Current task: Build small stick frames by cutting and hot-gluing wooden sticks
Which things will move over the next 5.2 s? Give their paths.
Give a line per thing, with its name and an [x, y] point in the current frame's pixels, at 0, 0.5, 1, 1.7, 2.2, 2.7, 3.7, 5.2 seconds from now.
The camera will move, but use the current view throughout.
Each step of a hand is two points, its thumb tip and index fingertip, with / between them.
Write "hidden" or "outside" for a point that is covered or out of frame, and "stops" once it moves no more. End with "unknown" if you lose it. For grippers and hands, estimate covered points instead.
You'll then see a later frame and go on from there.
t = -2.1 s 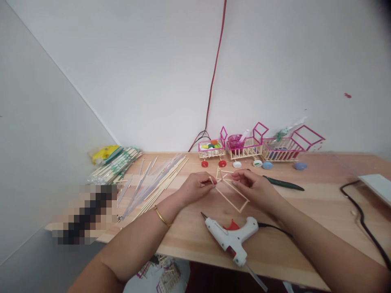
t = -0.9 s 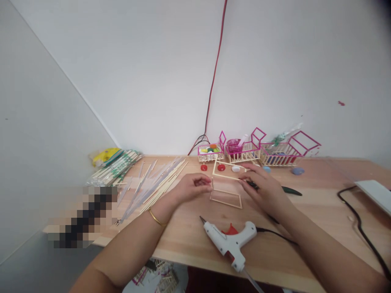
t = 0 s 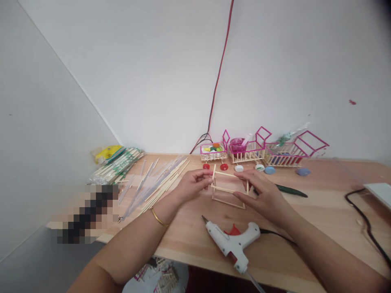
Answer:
left hand: [214, 180]/[214, 174] [212, 189]/[214, 170] [214, 192]/[211, 185] [215, 193]/[216, 185] [214, 192]/[218, 182] [215, 193]/[218, 182] [215, 187]/[219, 183] [215, 185]/[218, 177]

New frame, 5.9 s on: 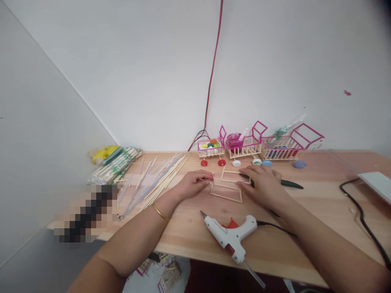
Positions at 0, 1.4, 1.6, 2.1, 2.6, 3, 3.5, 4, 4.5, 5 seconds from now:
flat rectangular stick frame: [236, 177] [225, 177] stops
white hot glue gun with red trigger: [230, 235] [253, 181] [251, 183] [249, 183] [250, 181] [250, 179] [245, 177] [244, 177] [244, 177] [248, 177]
left hand: [212, 183]/[214, 181] [216, 189]/[219, 190] [216, 189]/[219, 190] [216, 190]/[219, 191] [216, 190]/[219, 191] [217, 191]/[219, 192] [217, 192]/[219, 192] [218, 192]/[219, 193] [218, 192]/[218, 193] [216, 196]/[216, 193]
right hand: [240, 181]/[240, 171] [243, 191]/[250, 195] [241, 193]/[246, 193] [240, 192]/[239, 189] unknown

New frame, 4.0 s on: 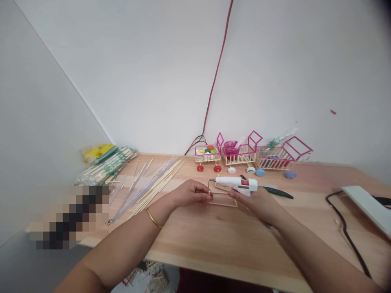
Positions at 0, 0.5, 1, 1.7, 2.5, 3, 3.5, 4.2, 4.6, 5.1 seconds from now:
flat rectangular stick frame: [225, 186] [225, 186] [225, 186] [225, 186] [220, 173] [212, 185] [213, 184] [218, 184] [221, 183] [222, 184]
white hot glue gun with red trigger: [239, 185] [239, 185] [243, 185] [232, 237] stops
left hand: [213, 199]/[214, 199] [213, 199]/[213, 199] [211, 203]/[211, 199] [208, 196]/[206, 193] [208, 196]/[211, 194] [209, 198]/[211, 198] [210, 198]/[210, 198] [208, 194]/[207, 192] [210, 187]/[211, 183] [211, 185]/[212, 186]
right hand: [229, 191]/[229, 190] [230, 191]/[230, 191] [239, 196]/[242, 193] [234, 196]/[231, 200] [225, 182]/[225, 185] [221, 193]/[219, 195] [221, 193]/[218, 195] [220, 193]/[220, 196] stops

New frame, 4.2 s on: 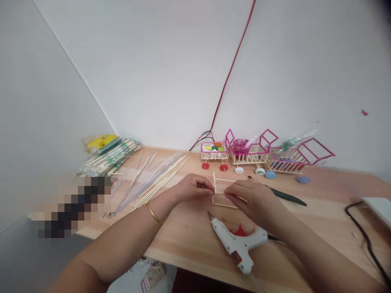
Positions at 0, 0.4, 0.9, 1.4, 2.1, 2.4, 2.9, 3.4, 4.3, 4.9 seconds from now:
left hand: [215, 194]/[213, 192] [217, 187]/[217, 183] [217, 185]/[218, 186] [218, 185]/[216, 173] [218, 185]/[217, 174] [218, 185]/[217, 174] [218, 185]/[217, 175] [218, 187]/[218, 174] [215, 190]/[213, 186] [219, 195]/[220, 198]

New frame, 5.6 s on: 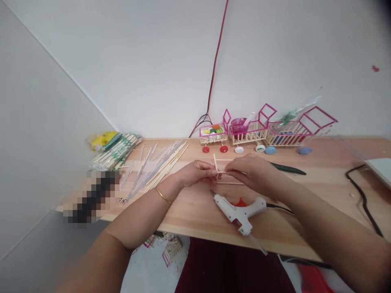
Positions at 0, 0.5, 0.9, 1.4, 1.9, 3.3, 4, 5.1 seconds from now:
left hand: [218, 173]/[219, 178] [218, 173]/[220, 177] [215, 173]/[218, 173] [215, 176]/[211, 170] [217, 171]/[212, 161] [220, 172]/[218, 160] [219, 173]/[218, 160] [220, 173]/[216, 157]
right hand: [230, 171]/[227, 175] [230, 170]/[228, 175] [230, 170]/[227, 175] [233, 173]/[226, 174] [233, 171]/[226, 173] [236, 170]/[227, 165] [236, 177]/[227, 162] [243, 170]/[232, 157]

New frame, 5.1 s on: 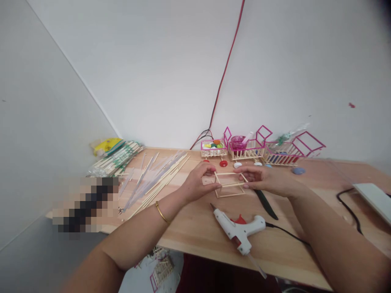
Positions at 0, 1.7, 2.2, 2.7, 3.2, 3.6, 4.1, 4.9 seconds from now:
left hand: [222, 187]/[218, 171] [225, 195]/[228, 169] [216, 184]/[226, 167] [218, 181]/[215, 157] [216, 181]/[218, 163] [217, 180]/[219, 163] stops
right hand: [243, 186]/[232, 172] [242, 186]/[234, 171] [239, 187]/[231, 171] [237, 187]/[229, 170] [239, 187]/[231, 171] [240, 186]/[232, 170] [241, 186]/[232, 169] [260, 157]/[260, 159]

